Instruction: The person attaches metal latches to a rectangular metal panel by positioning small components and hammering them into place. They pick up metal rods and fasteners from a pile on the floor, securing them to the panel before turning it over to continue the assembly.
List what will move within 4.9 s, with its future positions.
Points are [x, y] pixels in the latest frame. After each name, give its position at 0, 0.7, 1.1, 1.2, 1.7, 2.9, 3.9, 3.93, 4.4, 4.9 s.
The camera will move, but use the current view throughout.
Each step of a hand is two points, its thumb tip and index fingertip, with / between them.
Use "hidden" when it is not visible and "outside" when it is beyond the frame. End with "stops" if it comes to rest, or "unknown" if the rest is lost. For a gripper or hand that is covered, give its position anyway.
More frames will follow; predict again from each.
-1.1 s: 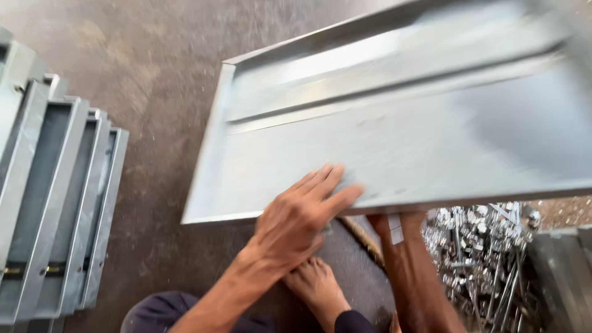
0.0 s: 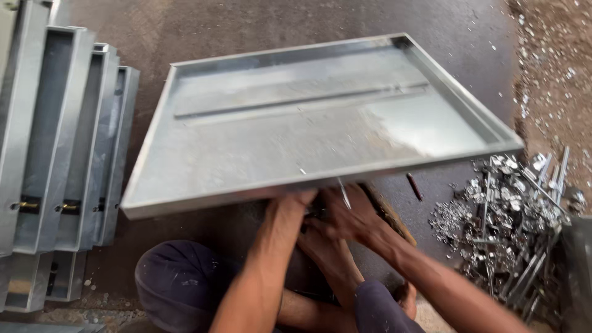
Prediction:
rectangular metal panel with latch: [305, 125] [288, 95] [292, 127] [289, 124] [292, 128] [299, 138] [315, 105] [311, 104] [325, 110] [330, 110]
wooden-handled hammer: [387, 213] [397, 221] [400, 223] [399, 245] [354, 158] [401, 139] [387, 124] [379, 117] [364, 146] [439, 213]
left hand: [301, 150]/[301, 149] [310, 136]/[300, 122] [314, 177]/[304, 163] [314, 177]/[304, 163] [315, 181]/[304, 163] [326, 192]/[312, 163] [338, 204]/[345, 153] [331, 196]/[345, 146] [310, 191]/[345, 156] [310, 189]/[348, 161]
right hand: [318, 218]/[326, 178] [335, 165]/[352, 141] [423, 259]/[427, 254] [428, 283]/[429, 277] [381, 212]/[375, 223] [391, 203]/[410, 205] [396, 180]/[403, 186] [396, 179]/[401, 191] [390, 186]/[389, 206] [430, 207]/[417, 212]

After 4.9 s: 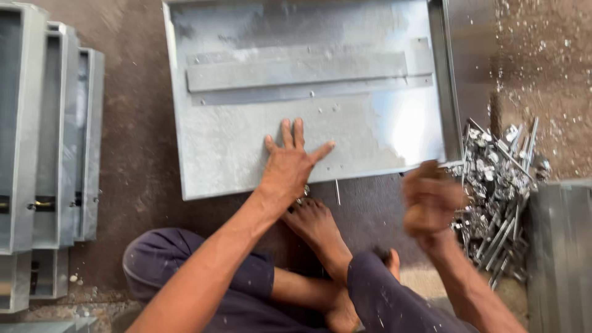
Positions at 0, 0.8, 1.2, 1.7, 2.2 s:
rectangular metal panel with latch: [313, 93] [359, 12] outside [326, 65] [315, 51]
wooden-handled hammer: [426, 196] [358, 169] [374, 181] [395, 195] hidden
left hand: [295, 176]/[333, 145] [294, 46]/[307, 31] [253, 83]/[234, 45] [331, 167]/[324, 151] [342, 155]/[329, 145]
right hand: [418, 190]/[405, 194] [365, 202]/[372, 190] [407, 123]/[380, 115] [440, 96]/[439, 124] [325, 121]/[332, 94]

